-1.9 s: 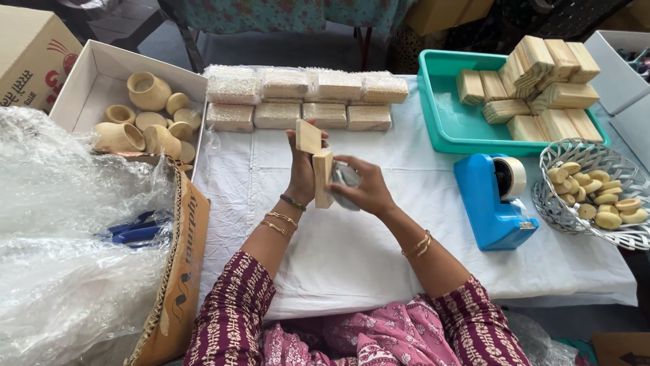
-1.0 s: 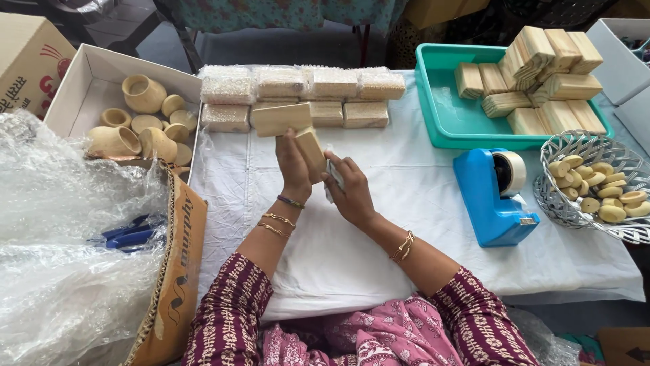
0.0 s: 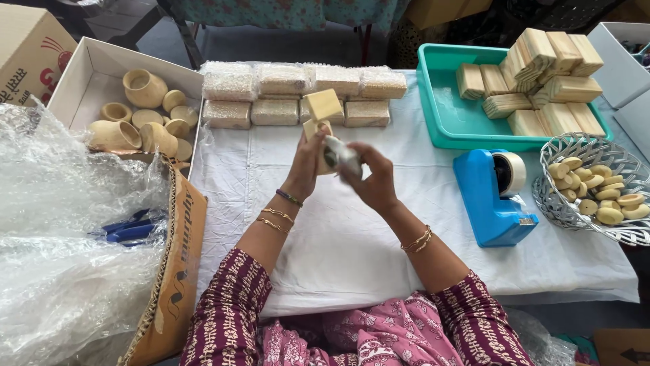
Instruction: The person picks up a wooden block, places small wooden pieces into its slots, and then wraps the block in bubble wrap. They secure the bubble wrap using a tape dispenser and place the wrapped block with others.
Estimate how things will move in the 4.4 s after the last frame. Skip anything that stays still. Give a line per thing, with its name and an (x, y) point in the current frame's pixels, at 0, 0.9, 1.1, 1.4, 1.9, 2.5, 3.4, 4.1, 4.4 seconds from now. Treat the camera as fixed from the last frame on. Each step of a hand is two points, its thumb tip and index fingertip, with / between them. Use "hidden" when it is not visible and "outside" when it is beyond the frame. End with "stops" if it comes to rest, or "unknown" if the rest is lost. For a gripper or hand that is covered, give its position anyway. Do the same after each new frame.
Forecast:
wooden box with swivel lid: (322, 137) (337, 144) (342, 145) (331, 145) (323, 138) (328, 158) (365, 178) (341, 163) (338, 166)
grey wiping cloth: (342, 158) (354, 153) (356, 152) (360, 150) (345, 170) (363, 152) (396, 121) (532, 153) (529, 169)
left hand: (322, 127)/(328, 127) (343, 144)/(340, 129) (359, 154)/(341, 133) (324, 131)/(336, 131) (312, 130)/(314, 121) (338, 143)/(333, 133) (379, 179)/(377, 146) (329, 137)/(335, 134) (327, 140)/(333, 140)
right hand: (333, 176)/(341, 158) (346, 161)/(341, 149) (350, 162)/(345, 153) (363, 153)/(356, 144) (337, 161)/(339, 160) (355, 155)/(354, 150) (396, 135)/(389, 129) (568, 142)/(567, 138) (584, 182)/(600, 184)

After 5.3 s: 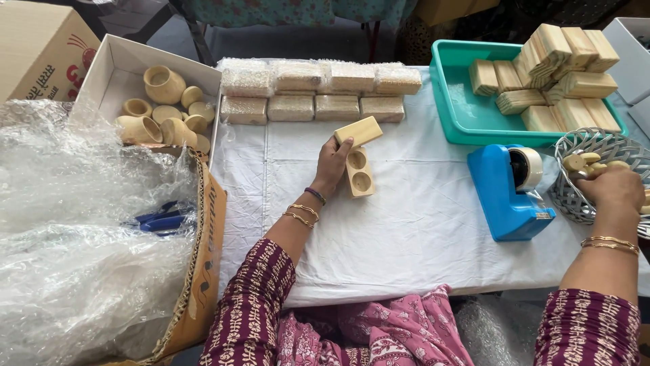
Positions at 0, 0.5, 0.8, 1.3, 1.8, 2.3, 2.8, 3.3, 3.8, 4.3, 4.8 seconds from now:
small white round insert: hidden (464, 137) (365, 163) (358, 158) (358, 158) (358, 158) (358, 158) (358, 158) (358, 158) (358, 158) hidden
small white round insert: hidden hidden (386, 173) (370, 163) (364, 176) (366, 176) (366, 176) (366, 176) (366, 176) (366, 176) hidden
left hand: (351, 137)/(354, 136) (363, 150)/(342, 128) (356, 161)/(351, 132) (349, 148)/(352, 135) (349, 146)/(353, 137) (353, 149)/(354, 138) (349, 146)/(353, 138) (349, 146)/(357, 142) (350, 145)/(356, 140) (334, 140)/(336, 132) (358, 165)/(360, 150)
right hand: (571, 180)/(597, 177) (473, 152)/(465, 144) (366, 159)/(373, 167) (371, 171)/(369, 160) (365, 185)/(364, 182) (351, 162)/(356, 161) (368, 145)/(367, 147) (354, 166)/(353, 162) (399, 138)/(409, 125) (356, 190)/(379, 133) (372, 182)/(379, 140)

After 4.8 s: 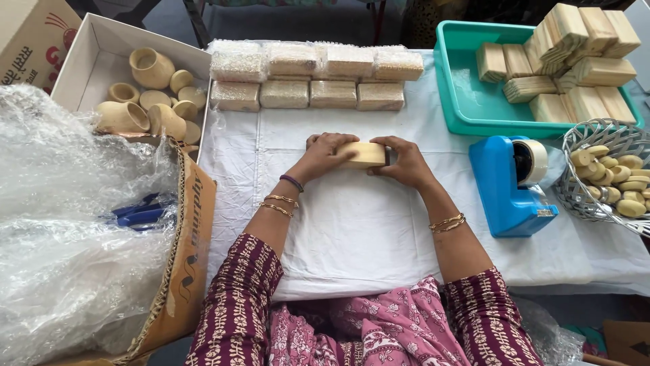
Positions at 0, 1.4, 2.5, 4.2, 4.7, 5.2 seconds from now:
small bubble wrap sheet: hidden hidden hidden (329, 131) (341, 114) (344, 143)
large bubble wrap sheet: hidden hidden (519, 330) (466, 229) (531, 279) (638, 361)
left hand: (354, 157)/(357, 141) outside (380, 217)/(384, 198) (351, 150)/(356, 133) (350, 147)/(349, 120) (358, 153)/(344, 108)
right hand: (369, 175)/(377, 131) (366, 149)/(369, 139) outside/(480, 340) (532, 227)/(517, 224) unknown

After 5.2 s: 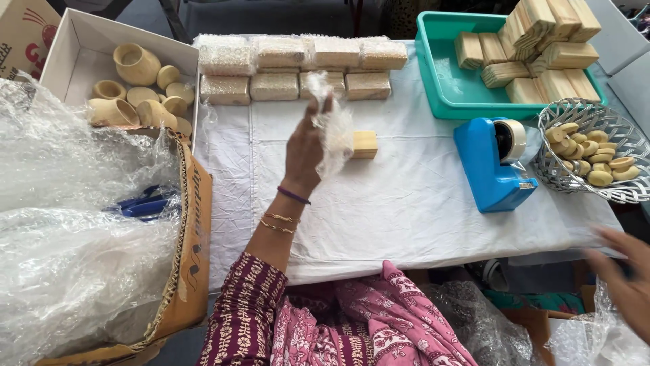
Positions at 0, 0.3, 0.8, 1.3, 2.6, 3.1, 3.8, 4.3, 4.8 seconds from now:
wooden box with swivel lid: (359, 144) (359, 144) (349, 144) (392, 111) (354, 145) (361, 151) (362, 132) (374, 151) (339, 151)
small bubble wrap sheet: (331, 130) (325, 131) (243, 93) (320, 129) (325, 159) (330, 152) (327, 147) (332, 138) (333, 132)
left hand: (345, 140)/(330, 95) (332, 137)/(331, 95) (237, 95)/(209, 70) (343, 155)/(364, 128) (331, 201)/(318, 137) (345, 166)/(346, 131) (368, 187)/(350, 138) (365, 186)/(354, 143) (368, 189)/(384, 182)
right hand: (587, 255)/(602, 237) (356, 182)/(358, 112) (343, 162)/(353, 112) (392, 127)/(391, 103) (353, 164)/(353, 134) (366, 164)/(365, 134) (363, 154)/(365, 118) (379, 169)/(370, 142) (347, 170)/(342, 138)

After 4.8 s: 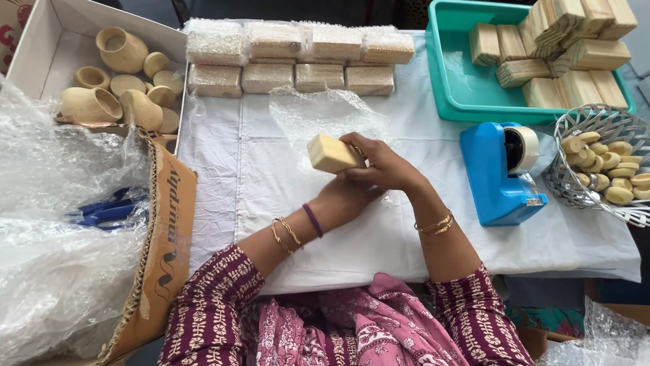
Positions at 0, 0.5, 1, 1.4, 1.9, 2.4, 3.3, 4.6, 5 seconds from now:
wooden box with swivel lid: (335, 155) (348, 148) (354, 159) (356, 163) (364, 164) stops
small bubble wrap sheet: (330, 132) (341, 160) (346, 137) (346, 137) (346, 137) (346, 137) (340, 124) (346, 122) (351, 119)
left hand: (365, 195)/(383, 188) (310, 124)/(316, 130) (323, 147)/(333, 128) (321, 150)/(332, 129) (321, 149)/(332, 135) (360, 175)/(364, 147) (353, 161)/(354, 155) (364, 173)/(364, 157) (363, 162)/(356, 128)
right hand: (342, 176)/(338, 142) (352, 170)/(356, 139) (363, 180)/(363, 146) (374, 183)/(366, 148) (383, 183)/(379, 152) (385, 207)/(375, 179) (371, 178)/(366, 136) (371, 166)/(369, 150) (371, 177)/(368, 153)

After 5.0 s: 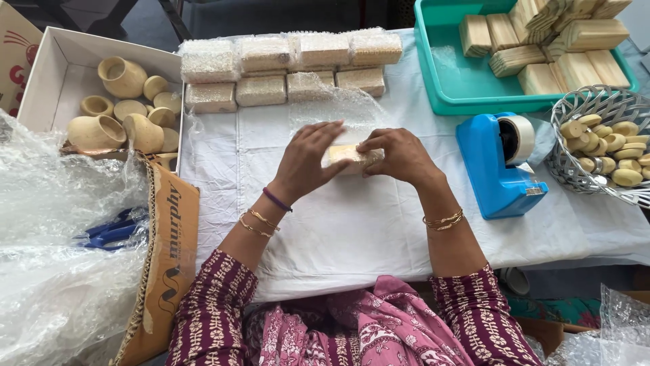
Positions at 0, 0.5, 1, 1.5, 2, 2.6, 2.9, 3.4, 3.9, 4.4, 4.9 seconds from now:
wooden box with swivel lid: (354, 159) (357, 158) (353, 172) (354, 167) (355, 170) (355, 189) stops
small bubble wrap sheet: (338, 120) (335, 121) (336, 127) (337, 129) (354, 136) (345, 154) (346, 157) (348, 160) (344, 152) (340, 150) (339, 150)
left hand: (352, 162)/(342, 128) (352, 174)/(346, 153) (350, 184)/(346, 135) (349, 175)/(349, 155) (350, 177)/(348, 157) (350, 197)/(344, 180) stops
right hand: (363, 176)/(358, 152) (363, 169)/(359, 152) (362, 171)/(355, 161) (359, 159)/(360, 159) (392, 109)/(395, 101) (346, 117)/(359, 125) (332, 134)/(326, 126) (333, 144)/(319, 119) (342, 128)/(326, 54) (336, 88)/(331, 88) (326, 119)/(329, 111)

